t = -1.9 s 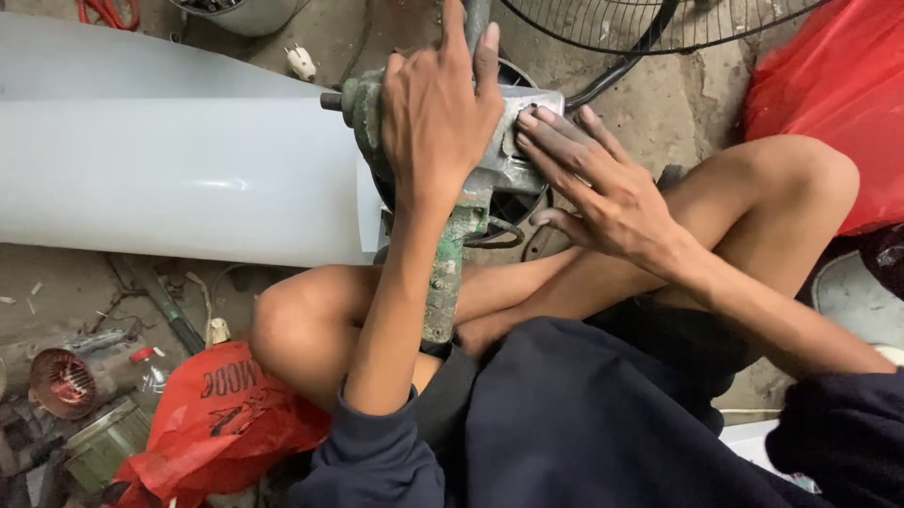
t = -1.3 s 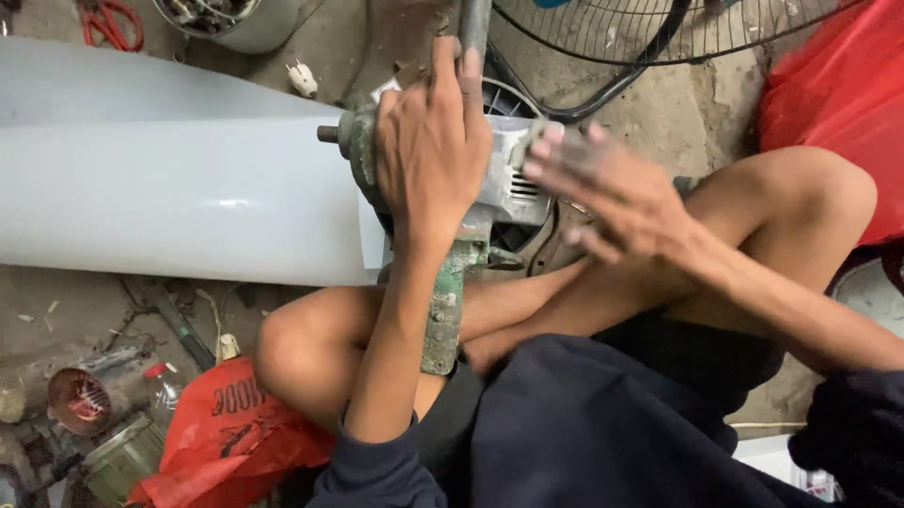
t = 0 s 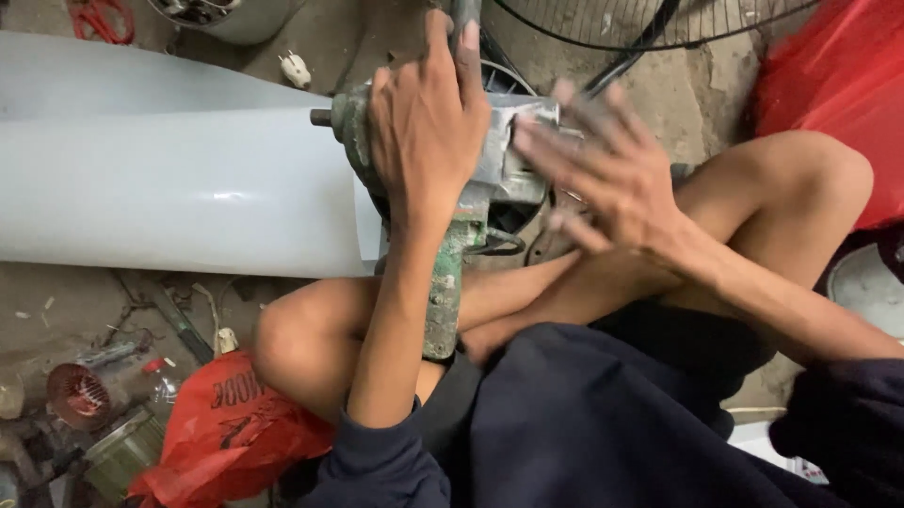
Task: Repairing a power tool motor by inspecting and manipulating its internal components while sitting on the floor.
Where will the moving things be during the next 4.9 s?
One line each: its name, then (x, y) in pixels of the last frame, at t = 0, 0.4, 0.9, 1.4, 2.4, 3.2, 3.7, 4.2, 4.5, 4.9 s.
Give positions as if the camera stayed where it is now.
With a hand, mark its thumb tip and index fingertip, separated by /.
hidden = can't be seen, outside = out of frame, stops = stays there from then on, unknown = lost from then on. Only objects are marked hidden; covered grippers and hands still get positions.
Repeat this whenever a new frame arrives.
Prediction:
small piece of sandpaper: (517, 138) (525, 127) (515, 172) (523, 122) hidden hidden hidden hidden hidden hidden
left hand: (470, 36)/(442, 36) (471, 39)/(441, 12) (467, 34)/outside (472, 30)/(444, 9) (472, 20)/(446, 3) (488, 26)/(463, 26) (500, 35)/(476, 30) (496, 20)/(473, 21) (495, 22)/(472, 16) (504, 31)/(474, 24)
right hand: (545, 210)/(522, 143) (560, 195)/(520, 138) (551, 210)/(507, 170) (555, 184)/(517, 126) (540, 218)/(509, 168) (541, 213)/(522, 157) (543, 223)/(522, 165) (538, 246)/(514, 207) (552, 230)/(527, 177) (531, 227)/(519, 165)

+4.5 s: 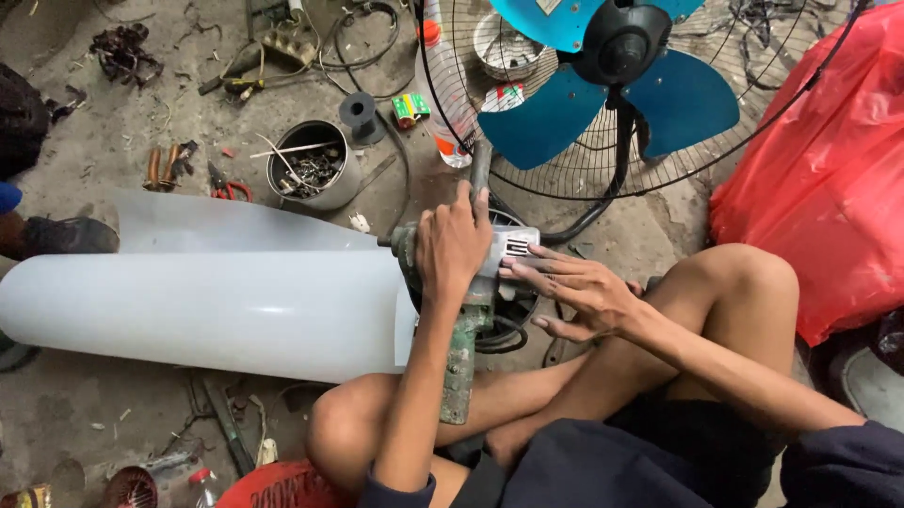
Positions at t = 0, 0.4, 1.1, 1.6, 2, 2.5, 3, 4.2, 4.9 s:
right hand: (538, 315)/(513, 278) (523, 316)/(506, 271) (507, 301)/(501, 266) (519, 324)/(499, 285) (523, 323)/(504, 283) (527, 323)/(505, 276) (521, 326)/(498, 281) (513, 314)/(499, 279) (529, 326)/(503, 281)

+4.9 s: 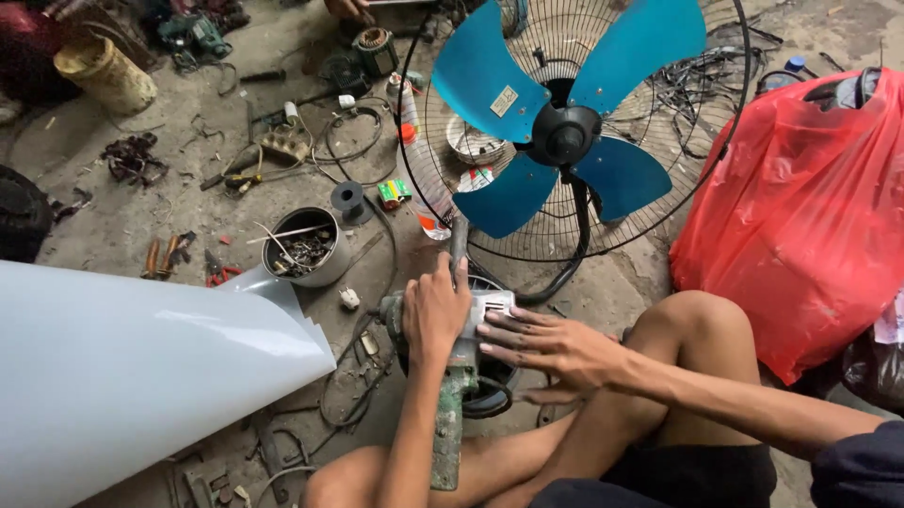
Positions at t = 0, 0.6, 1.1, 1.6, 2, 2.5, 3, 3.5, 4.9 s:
small piece of sandpaper: hidden hidden hidden hidden hidden hidden hidden (513, 314) (535, 302)
right hand: (515, 385)/(485, 343) (506, 369)/(486, 314) (508, 376)/(483, 324) (507, 359)/(487, 333) (502, 372)/(484, 332) (509, 351)/(489, 323) (513, 351)/(493, 327) (519, 331)/(512, 326) (549, 296)/(541, 293)

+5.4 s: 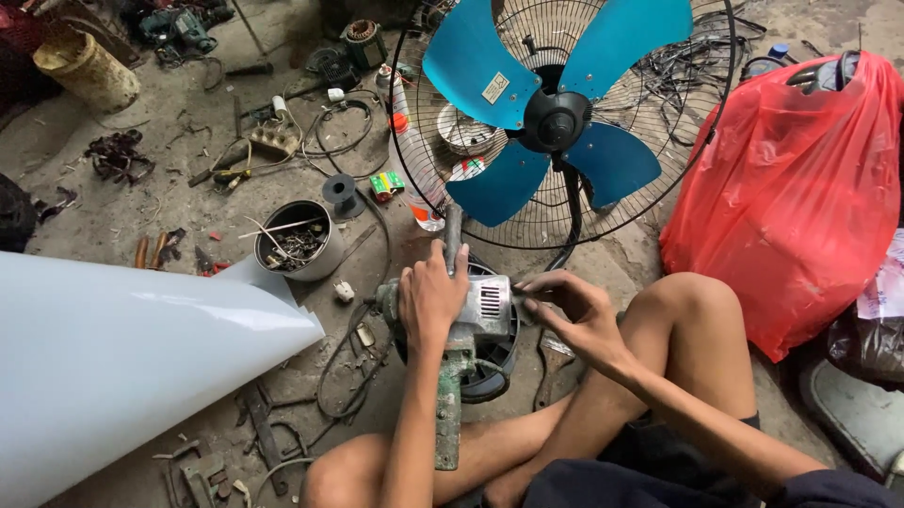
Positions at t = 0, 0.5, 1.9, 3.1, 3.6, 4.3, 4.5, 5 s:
small piece of sandpaper: (521, 291) (521, 294) (520, 310) (522, 308) (523, 299) (523, 289) (524, 301) (525, 320)
left hand: (464, 248)/(446, 253) (465, 248)/(447, 254) (468, 247)/(448, 251) (464, 248)/(437, 242) (461, 243)/(429, 227) (475, 259)/(439, 264) (474, 256)/(438, 260) (473, 252)/(437, 254)
right hand: (526, 300)/(521, 287) (527, 309)/(525, 284) (516, 318)/(515, 308) (506, 317)/(524, 310) (507, 304)/(536, 301) (513, 297)/(538, 298) (512, 314)/(537, 311) (509, 328)/(533, 319)

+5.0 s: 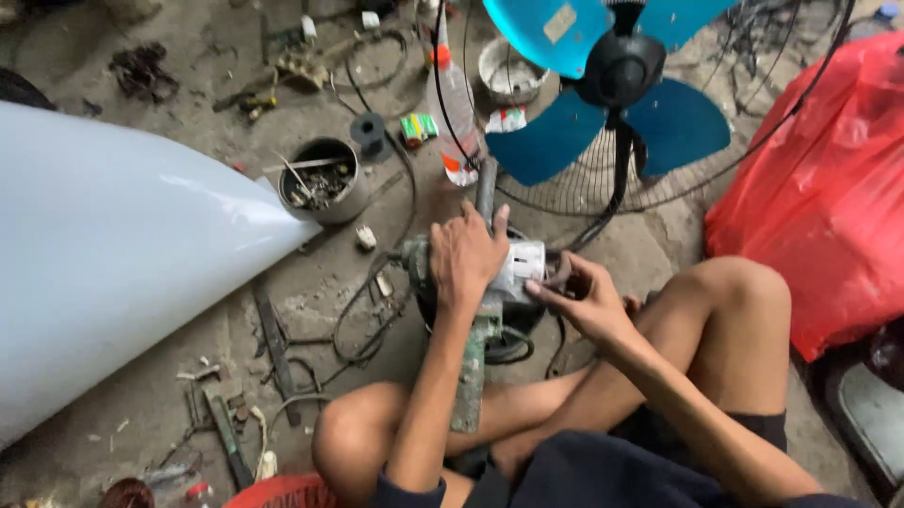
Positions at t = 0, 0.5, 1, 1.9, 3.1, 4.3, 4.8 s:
small piece of sandpaper: (545, 282) (548, 265) (548, 264) (557, 264) (543, 265) (532, 276) (538, 281)
left hand: (502, 207)/(462, 205) (503, 208)/(461, 205) (501, 213)/(462, 210) (500, 211)/(463, 214) (504, 212)/(471, 222) (505, 213)/(465, 213) (501, 207)/(460, 203)
right hand: (528, 288)/(553, 282) (527, 270)/(554, 272) (519, 275)/(542, 273) (551, 266)/(557, 262) (531, 265)/(548, 276) (529, 260)/(552, 291) (530, 267)/(556, 301)

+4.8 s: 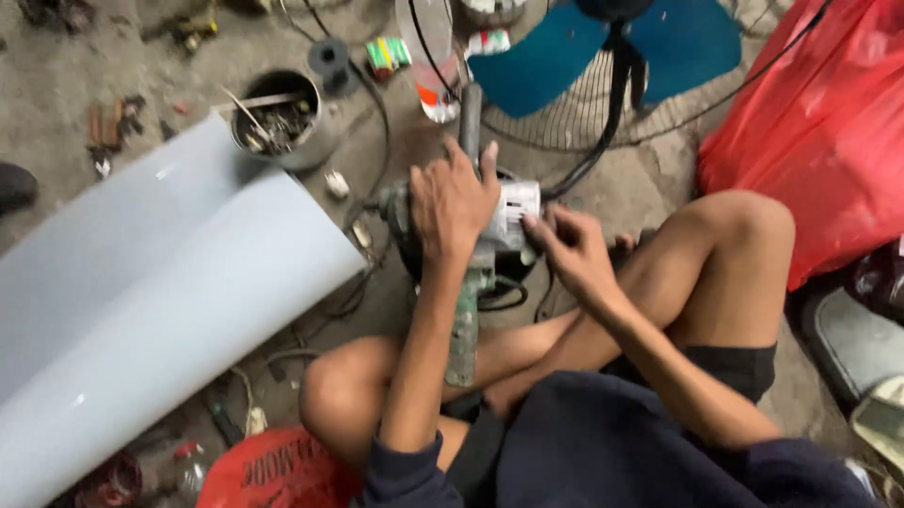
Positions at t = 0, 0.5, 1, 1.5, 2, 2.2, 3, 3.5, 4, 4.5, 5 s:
small piece of sandpaper: (533, 226) (532, 230) (533, 214) (531, 239) (532, 218) (526, 214) (529, 228) (558, 217) (538, 223) (531, 219) (525, 221)
left hand: (491, 145)/(446, 142) (485, 147)/(442, 148) (483, 149)/(438, 145) (482, 147)/(445, 153) (480, 154)/(442, 160) (479, 158)/(438, 156) (477, 145)/(443, 154) (473, 146)/(447, 162) (484, 148)/(446, 149) (485, 151)/(446, 151) (485, 153)/(449, 157)
right hand: (524, 212)/(552, 246) (531, 221)/(556, 252) (532, 213)/(555, 241) (530, 224)/(555, 255) (531, 205)/(559, 238) (528, 200)/(555, 229) (527, 222)/(551, 255) (557, 217)/(571, 247) (533, 224)/(548, 249) (532, 215)/(543, 231) (524, 207)/(533, 229)

